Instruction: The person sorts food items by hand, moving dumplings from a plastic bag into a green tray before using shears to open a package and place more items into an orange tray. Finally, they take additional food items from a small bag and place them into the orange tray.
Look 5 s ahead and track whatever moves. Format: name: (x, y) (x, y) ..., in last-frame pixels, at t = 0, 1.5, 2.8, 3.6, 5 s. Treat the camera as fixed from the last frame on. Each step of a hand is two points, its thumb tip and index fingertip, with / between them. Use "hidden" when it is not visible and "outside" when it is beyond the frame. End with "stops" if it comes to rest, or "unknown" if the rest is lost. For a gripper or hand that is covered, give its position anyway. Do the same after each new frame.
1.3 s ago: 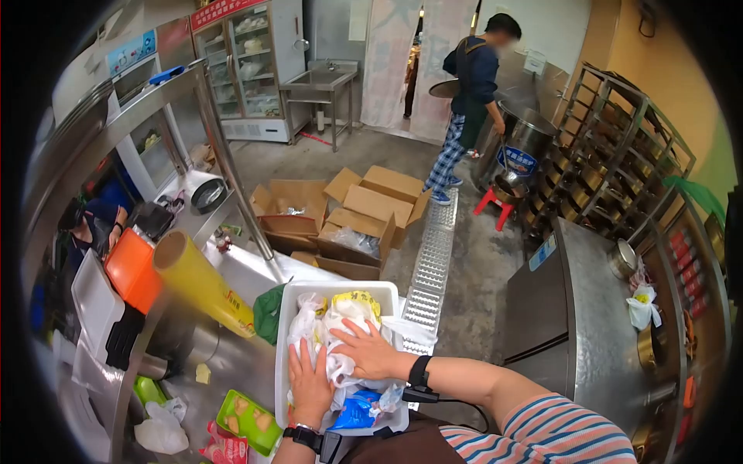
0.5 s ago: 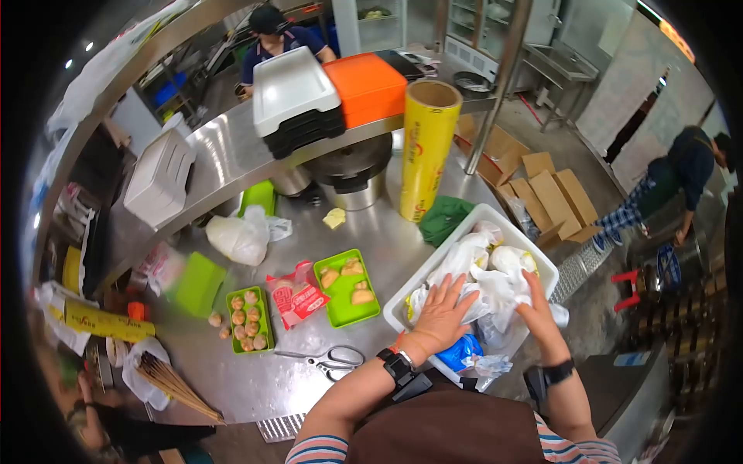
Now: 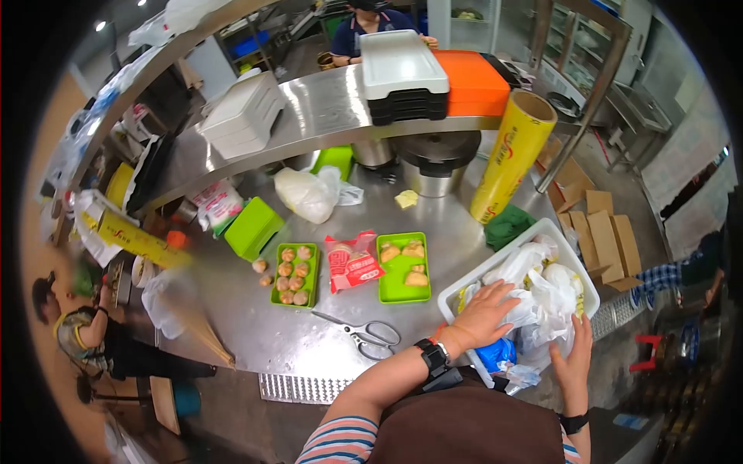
red plastic food packet: (353, 261) (353, 261) (328, 302) (339, 308) (321, 319)
metal kitchen shears: (360, 333) (359, 337) (379, 338) (378, 338) (375, 332)
green tray of pink-orange balls: (295, 275) (274, 271) (264, 275) stops
left hand: (507, 325)/(518, 299) (280, 307)/(283, 301) (318, 292)/(298, 267) (332, 289)/(332, 279) (301, 312)/(302, 308)
right hand: (549, 349)/(570, 317) (377, 355)/(372, 337) (399, 357)/(388, 333) stops

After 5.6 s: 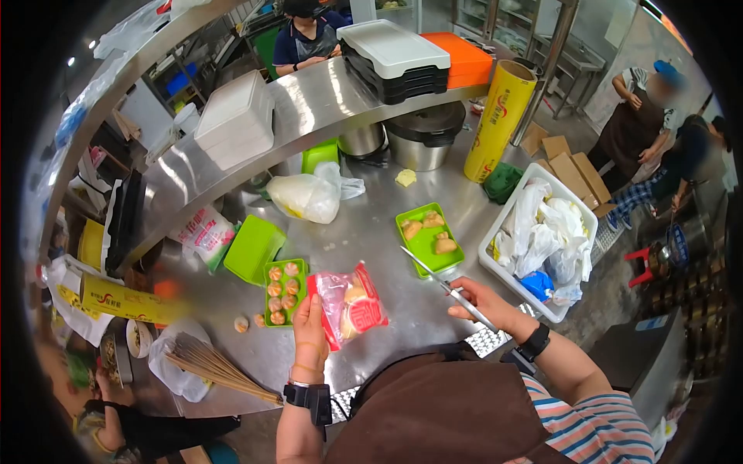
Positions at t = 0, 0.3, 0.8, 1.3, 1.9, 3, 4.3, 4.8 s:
red plastic food packet: (347, 305) (359, 284) (362, 283) (364, 293) (364, 300) (361, 295) (373, 284) (376, 287)
metal kitchen shears: (448, 289) (442, 326) (452, 316) (414, 316) (404, 322) (383, 316) (460, 285) (460, 285)
red plastic packet strip: hidden hidden hidden hidden hidden (362, 340) hidden (310, 349)
left hand: (319, 296)/(327, 292) (361, 306)/(350, 298) (377, 304)/(379, 307) (376, 319)/(377, 322) (378, 328)/(381, 335) (379, 351)/(382, 358) (356, 294)/(360, 271) (372, 312)/(353, 271)
right hand: (448, 313)/(447, 296) (441, 344)/(442, 331) (453, 329)/(456, 329) (415, 327)/(421, 328) (408, 333)/(418, 334) (382, 332)/(385, 330) (416, 315)/(403, 300) (419, 328)/(404, 313)

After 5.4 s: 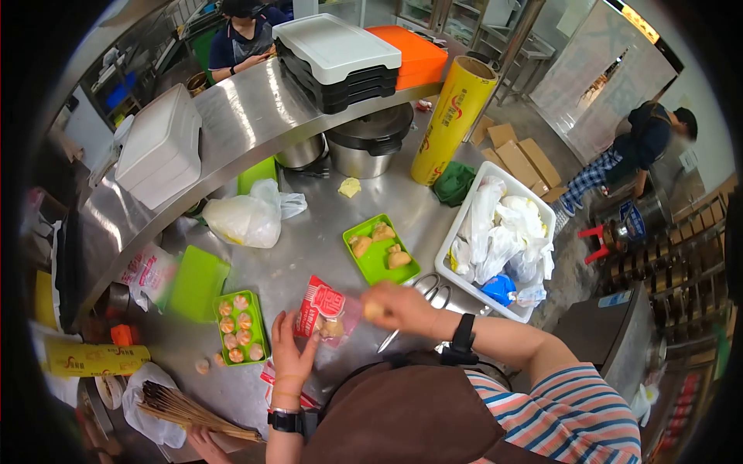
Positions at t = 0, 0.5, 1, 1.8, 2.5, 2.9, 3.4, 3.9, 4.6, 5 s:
red plastic food packet: (327, 313) (333, 320) (328, 325) (336, 326) (347, 324) stops
tan pouch-shaped dumpling: (373, 310) (374, 258) (374, 258) (374, 258) (374, 258) (374, 258) (371, 261) (368, 264) (384, 287) (387, 274)
tan pouch-shaped dumpling: hidden hidden (357, 319) (390, 278) stops
left hand: (318, 339)/(295, 309) (330, 341)/(309, 324) (332, 350)/(306, 328) (322, 337)/(303, 312) (344, 275)/(343, 256) (362, 250)/(369, 236) (374, 259)/(381, 250) (371, 271)/(364, 257) (378, 293)/(368, 270) (323, 327)/(315, 315)
right hand: (377, 321)/(366, 303) (368, 318)/(359, 309) (363, 330)/(355, 311) (408, 302)/(403, 292) (405, 236)/(396, 227) (392, 237)/(383, 230) (403, 234)/(395, 220) (434, 261)/(429, 251) (389, 300)/(384, 276) (387, 286)/(392, 271)

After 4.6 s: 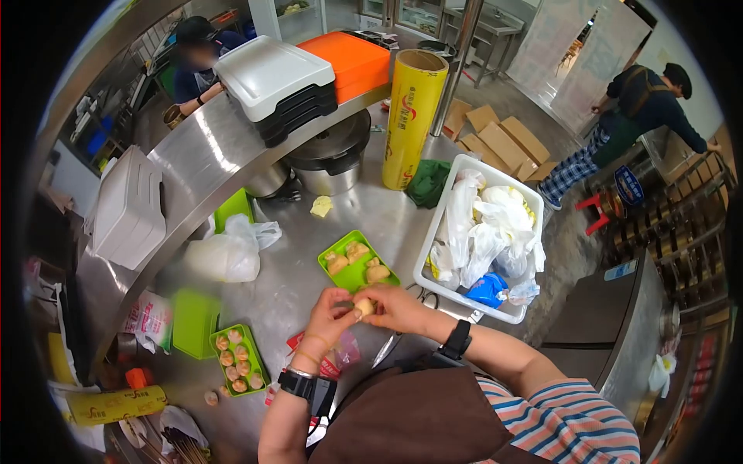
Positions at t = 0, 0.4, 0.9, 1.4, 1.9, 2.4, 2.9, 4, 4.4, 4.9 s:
red plastic food packet: (338, 351) (338, 351) (338, 351) (324, 349) (323, 348) (324, 347) (316, 355) (316, 366) stops
tan pouch-shaped dumpling: (365, 306) (367, 292) (348, 288) (348, 280) stops
handful of tan dumplings: hidden hidden hidden hidden hidden hidden hidden (378, 325) (395, 332) (392, 299)
left hand: (358, 314)/(345, 292) (309, 354)/(300, 344) (307, 389)/(295, 379) (317, 367)/(291, 345) (315, 372)/(287, 347) (304, 356)/(284, 343) (299, 352)/(300, 348) (283, 359)/(267, 351) (342, 270)/(357, 249) (339, 266)/(347, 259)
right hand: (368, 321)/(360, 298) (365, 307)/(369, 290) (349, 287)/(352, 278) (348, 348)/(336, 338) (351, 268)/(337, 252) (359, 348)/(340, 336) (332, 347)/(320, 329) (381, 298)/(356, 311) (394, 311)/(372, 325) (395, 276)/(371, 287)

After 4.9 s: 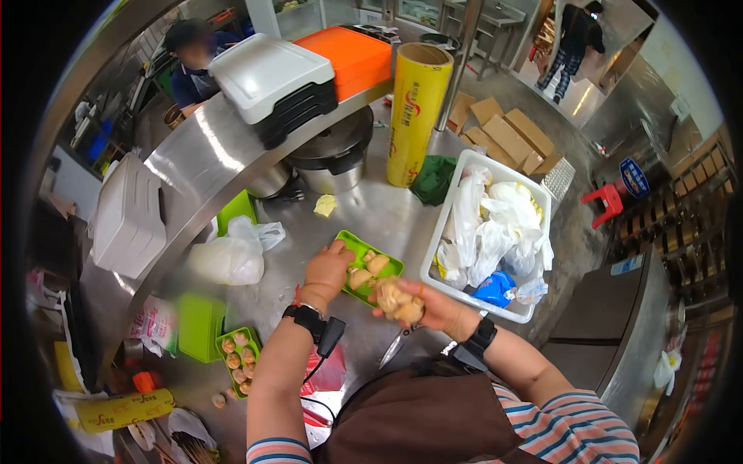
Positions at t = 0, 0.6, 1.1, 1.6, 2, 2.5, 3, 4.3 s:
red plastic food packet: (326, 371) (326, 371) (311, 369) (318, 371) (334, 382) (320, 368) (322, 365) (273, 364)
green tray of tan dumplings: (366, 269) (357, 269) (357, 269) (357, 269) (357, 269) (357, 269) (357, 269) (335, 338)
handful of tan dumplings: (398, 302) (303, 371) (388, 361) (342, 363) (340, 369) hidden hidden hidden
left hand: (345, 267)/(352, 260) (305, 367)/(296, 348) (331, 379)/(303, 362) (328, 379)/(313, 367) (332, 382)/(317, 369) (308, 373)/(295, 358) (318, 368)/(304, 353) (302, 360)/(300, 346)
right hand: (401, 278)/(377, 289) (345, 300)/(344, 280) (375, 351)/(369, 357) (337, 372)/(326, 358) (350, 379)/(329, 354) (352, 315)/(341, 303) (339, 358)/(322, 339) (369, 343)/(361, 338)

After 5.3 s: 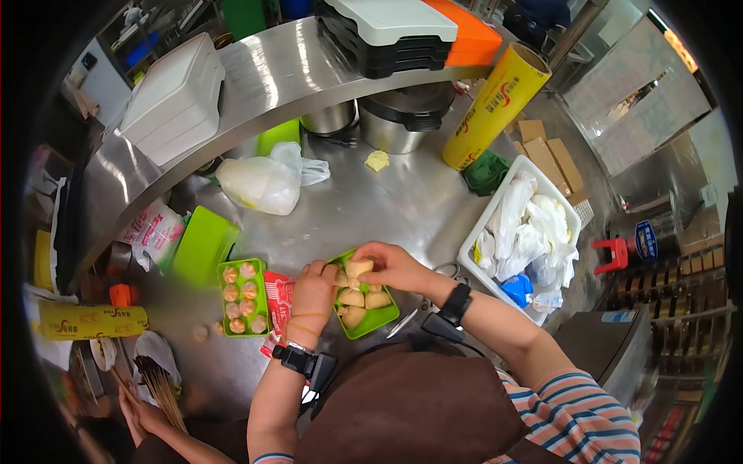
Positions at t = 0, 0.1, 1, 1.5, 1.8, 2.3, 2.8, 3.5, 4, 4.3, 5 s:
left hand: (334, 286)/(335, 270) (335, 287)/(336, 270) (355, 307)/(353, 291) (354, 309)/(348, 295) stops
right hand: (365, 277)/(358, 263) (370, 280)/(364, 260) (355, 269)/(363, 253) (358, 268)/(369, 259) (387, 295)/(385, 279) (381, 311)/(372, 295) (380, 307)/(373, 295) (366, 278)/(359, 264) (386, 314)/(377, 301) (394, 312)/(387, 302) (377, 310)/(368, 298)

